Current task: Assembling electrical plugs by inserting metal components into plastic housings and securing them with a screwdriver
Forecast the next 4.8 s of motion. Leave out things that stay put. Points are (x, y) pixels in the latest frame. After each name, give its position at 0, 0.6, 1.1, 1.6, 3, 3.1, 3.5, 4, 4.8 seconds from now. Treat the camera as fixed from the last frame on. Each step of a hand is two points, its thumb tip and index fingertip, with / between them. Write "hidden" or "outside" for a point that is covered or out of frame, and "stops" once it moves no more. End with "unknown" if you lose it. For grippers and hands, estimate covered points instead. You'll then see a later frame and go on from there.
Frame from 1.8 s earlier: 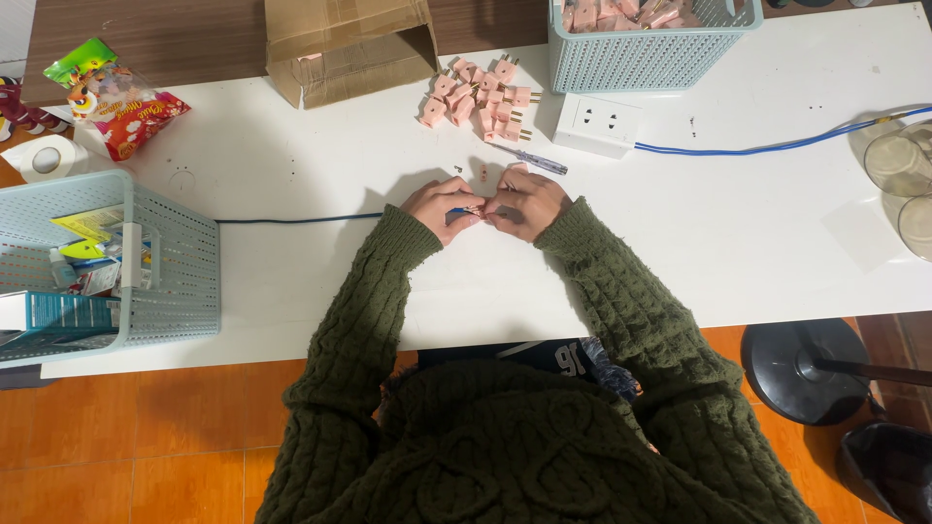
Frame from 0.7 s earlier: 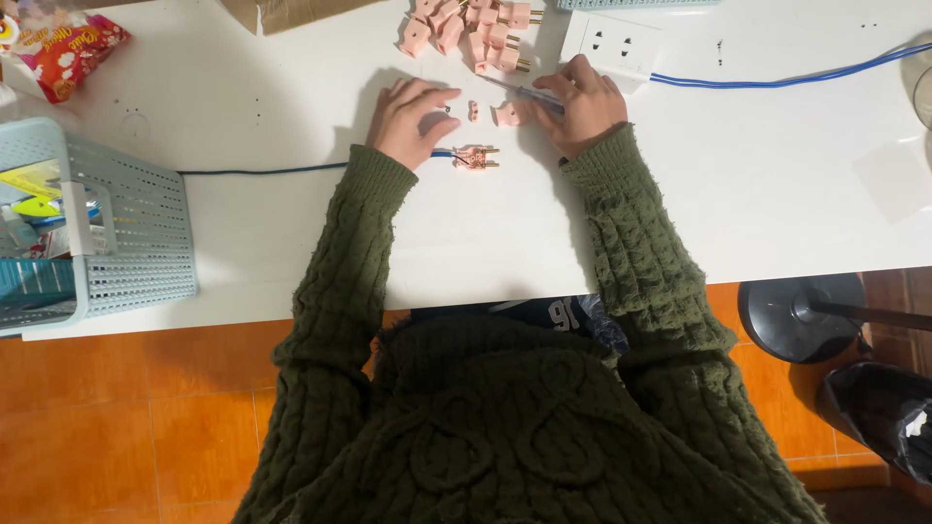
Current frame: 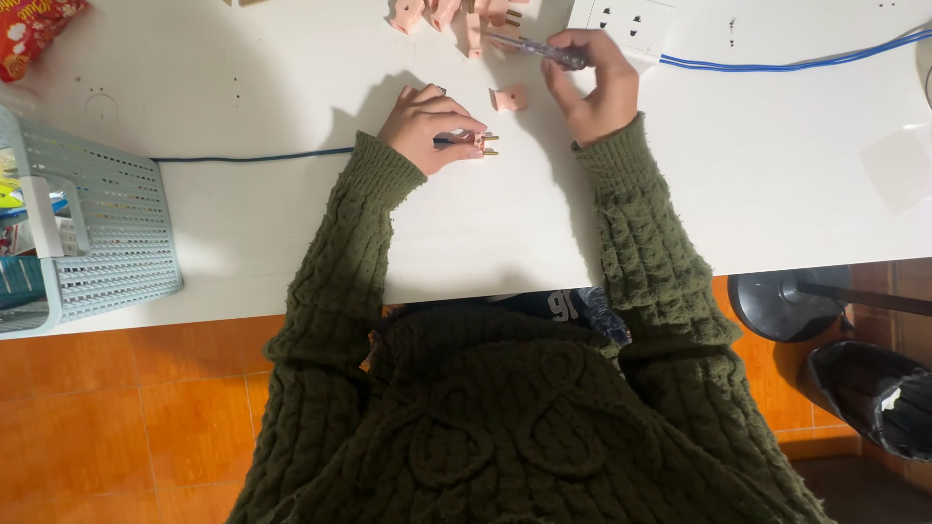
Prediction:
clear-handled screwdriver: (542, 49) (503, 108) (495, 113) (465, 129) (492, 121) (492, 121) (492, 125) (481, 133) (480, 131)
left hand: (480, 154)/(482, 135) (480, 162)/(471, 143) (481, 159)/(472, 142) (480, 159)/(464, 145) (485, 163)/(468, 145) (485, 162)/(469, 144) (484, 162)/(470, 143) (477, 162)/(458, 145) (483, 161)/(463, 154)
right hand: (550, 60)/(551, 47) (503, 109)/(495, 80) (501, 113)/(486, 81) (470, 138)/(457, 114) (513, 111)/(487, 95) (513, 111)/(487, 95) (521, 115)/(479, 101) (487, 129)/(469, 109) (482, 131)/(472, 109)

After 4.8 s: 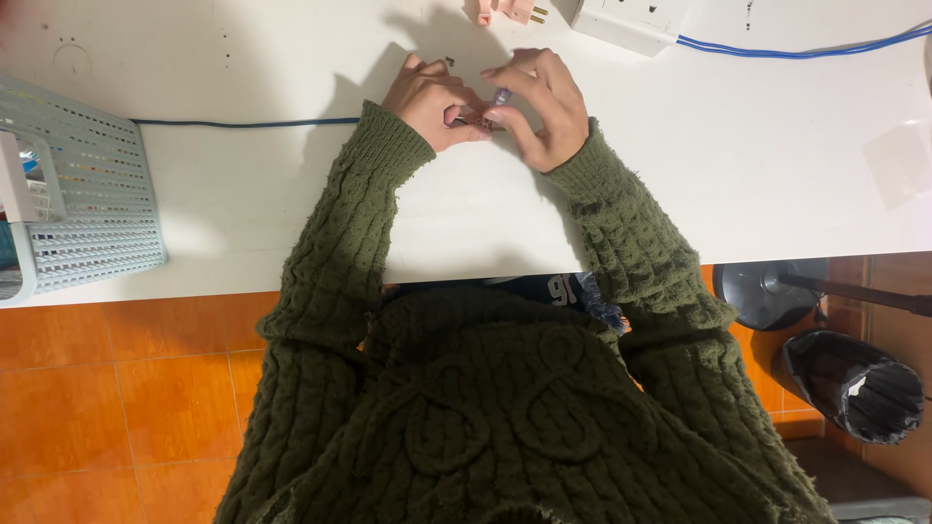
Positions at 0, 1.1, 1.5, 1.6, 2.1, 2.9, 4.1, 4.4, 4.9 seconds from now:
pink plug base with brass prongs: (479, 121) (481, 116) (481, 120) (482, 119) (480, 103) (479, 99) (432, 19) (436, 28) (463, 61)
clear-handled screwdriver: (498, 102) (514, 85) (570, 74) (568, 77) (557, 78) (525, 121) (494, 83) (488, 84) (505, 69)
pink plug cover: hidden hidden (519, 75) (516, 73) (508, 64) (481, 93) (430, 17) (435, 26) (462, 59)
dark blue cable: (291, 122) (297, 124) (298, 123) (296, 123) (294, 123) (290, 125) (269, 107) stops
left hand: (490, 137)/(470, 129) (490, 137)/(469, 117) (474, 141)/(469, 114) (472, 138)/(466, 115) (473, 118)/(470, 83) (454, 83)/(469, 56) (416, 27)/outside (424, 32)/(426, 3) (458, 68)/(465, 42)
right hand: (501, 102)/(490, 78) (505, 95)/(509, 50) (514, 89)/(539, 31) (515, 91)/(532, 46) (508, 90)/(523, 54) (481, 110)/(485, 74) (470, 86)/(449, 63) (469, 88)/(466, 76) (473, 70)/(478, 57)

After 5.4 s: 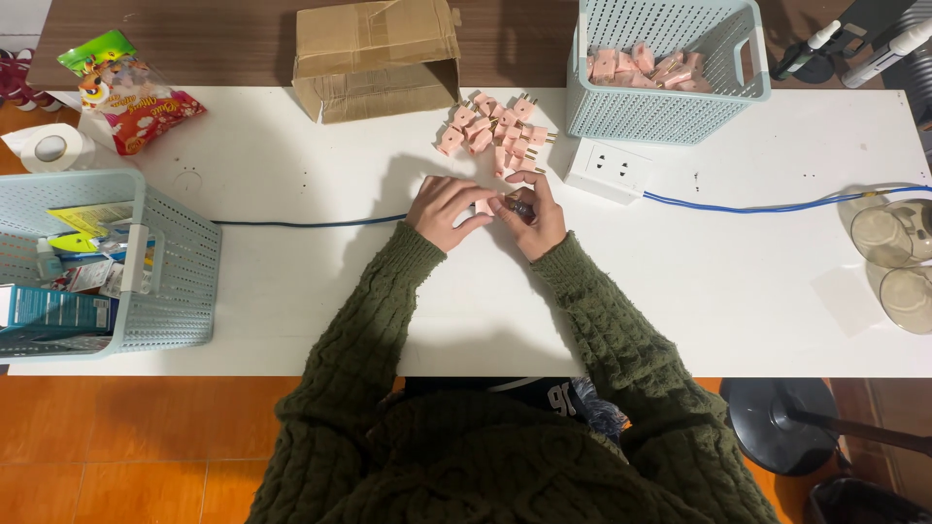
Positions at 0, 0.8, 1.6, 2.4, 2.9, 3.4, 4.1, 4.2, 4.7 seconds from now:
pink plug base with brass prongs: (485, 207) (451, 157) (479, 178) (482, 183) (486, 188) (466, 172) (463, 169) stops
clear-handled screwdriver: (521, 208) (518, 200) (514, 200) (513, 202) (536, 176) (552, 183) (514, 181) (515, 184) (510, 188)
pink plug cover: (485, 205) (451, 157) (479, 176) (481, 182) (484, 187) (466, 172) (463, 169) stops
dark blue cable: (339, 224) (331, 238) (332, 233) (333, 238) stops
left hand: (494, 217)/(494, 190) (449, 170)/(439, 156) (475, 190)/(477, 179) (473, 190)/(478, 180) (475, 196)/(480, 184) (453, 175)/(459, 167) stops
right hand: (489, 201)/(507, 180) (493, 194)/(493, 181) (482, 194)/(488, 188) (486, 194)/(486, 191) (489, 189)/(522, 159) (556, 175)/(553, 173) (527, 183)/(518, 179) (516, 190)/(519, 180) (511, 195)/(514, 186)

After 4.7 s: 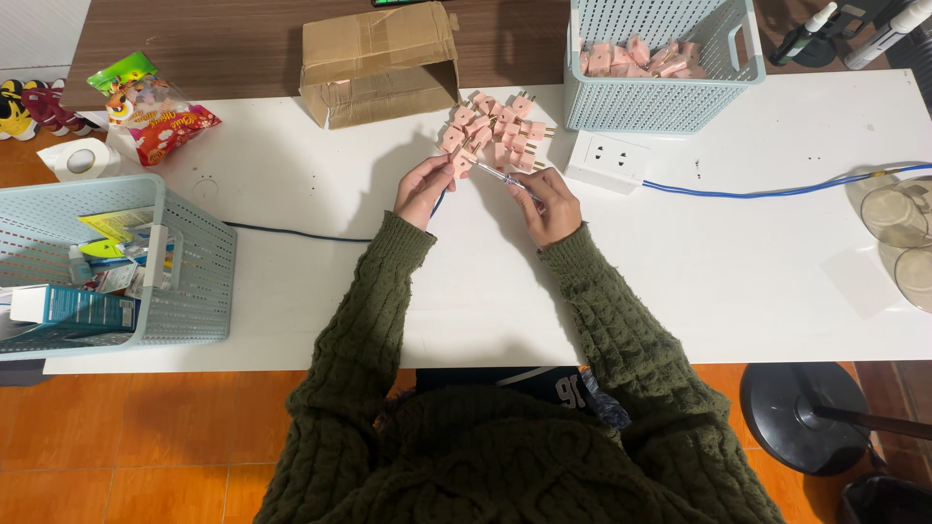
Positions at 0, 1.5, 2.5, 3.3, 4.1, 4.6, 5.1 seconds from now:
left hand: (452, 168)/(458, 160) (459, 174)/(459, 161) (475, 183)/(465, 169) stops

